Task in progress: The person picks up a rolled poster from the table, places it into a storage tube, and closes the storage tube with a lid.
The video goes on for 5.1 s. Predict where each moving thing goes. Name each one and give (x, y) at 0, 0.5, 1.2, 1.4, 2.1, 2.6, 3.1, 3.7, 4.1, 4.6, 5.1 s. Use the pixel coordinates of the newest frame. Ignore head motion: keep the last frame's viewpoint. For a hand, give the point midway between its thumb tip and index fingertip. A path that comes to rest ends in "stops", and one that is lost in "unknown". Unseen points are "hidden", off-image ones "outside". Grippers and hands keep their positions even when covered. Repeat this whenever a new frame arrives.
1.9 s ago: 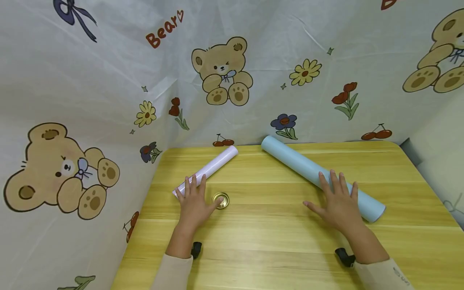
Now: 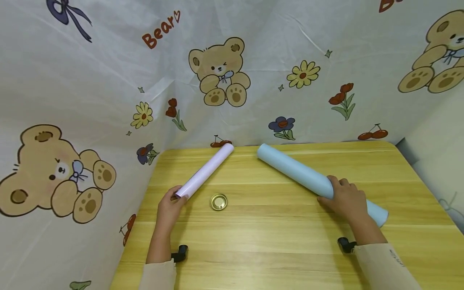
pale lilac rolled poster: (205, 172) (201, 171) (199, 174) (200, 175) (199, 178) (200, 181) (204, 186) (206, 191) (207, 191) (210, 190) (213, 190)
light blue storage tube: (318, 183) (316, 186) (315, 187) (314, 188) (320, 190) (329, 190) (331, 190) (332, 193) stops
left hand: (186, 191) (179, 186) (166, 185) (164, 186) (157, 186) (158, 186) (161, 186) (166, 185) (164, 186) (169, 186) (173, 184)
right hand: (328, 188) (327, 193) (326, 192) (325, 194) (335, 194) (345, 194) (343, 194) (348, 195) stops

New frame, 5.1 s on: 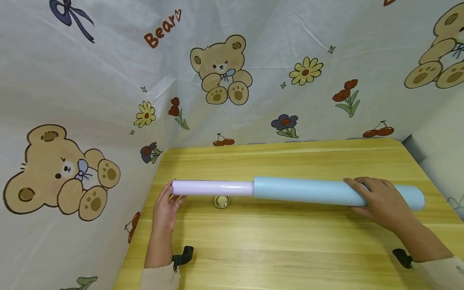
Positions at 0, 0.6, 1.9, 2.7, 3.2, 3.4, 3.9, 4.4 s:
pale lilac rolled poster: (215, 188) (217, 189) (221, 189) (224, 190) (225, 192) stops
light blue storage tube: (336, 193) (334, 193) (332, 191) (331, 193) (329, 193) stops
left hand: (176, 183) (181, 183) (190, 184) (198, 186) (203, 188) (205, 188) (208, 189) (212, 190)
right hand: (350, 196) (347, 196) (346, 194) (348, 195) (344, 196) (343, 196) (343, 197) (339, 196)

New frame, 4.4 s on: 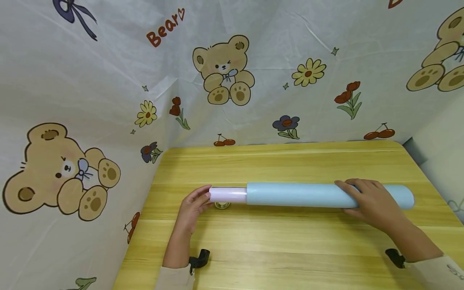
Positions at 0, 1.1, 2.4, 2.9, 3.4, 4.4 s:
light blue storage tube: (328, 195) (327, 197) (323, 197) (322, 197) (320, 198) (317, 198)
left hand: (213, 191) (221, 193) (230, 197) (236, 198) (238, 196) (239, 194)

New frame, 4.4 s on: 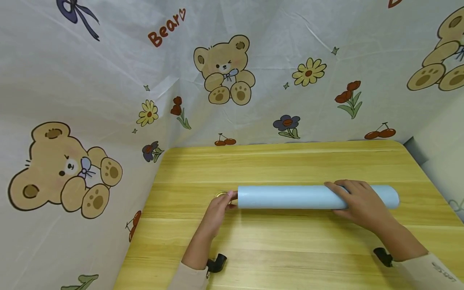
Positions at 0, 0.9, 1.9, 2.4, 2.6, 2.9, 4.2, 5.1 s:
light blue storage tube: (317, 197) (321, 198) (320, 198) (319, 198) (318, 198) (318, 198) (313, 198) (303, 201)
round gold metal lid: (220, 195) (220, 195) (226, 201) (226, 200) (225, 199) (225, 198) (232, 195) hidden
left hand: (239, 193) (231, 193) (232, 201) (232, 200) (232, 198) (233, 196) (236, 191) (232, 189)
right hand: (333, 198) (337, 200) (336, 200) (335, 199) (331, 201) (335, 201) (330, 201) (318, 203)

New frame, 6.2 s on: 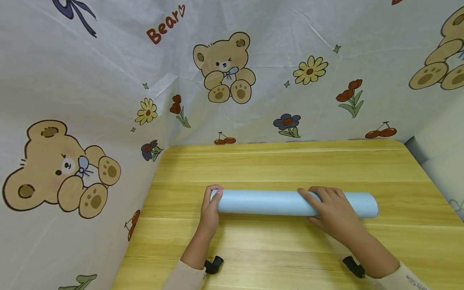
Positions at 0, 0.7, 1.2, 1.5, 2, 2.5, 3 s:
light blue storage tube: (297, 203) (286, 201) (279, 196) (278, 196) (273, 196) stops
left hand: (224, 191) (216, 191) (210, 190) (208, 188) (205, 187) (210, 190) (211, 191)
right hand: (306, 207) (305, 202) (346, 185) (348, 188) (344, 189) (340, 191) (338, 193)

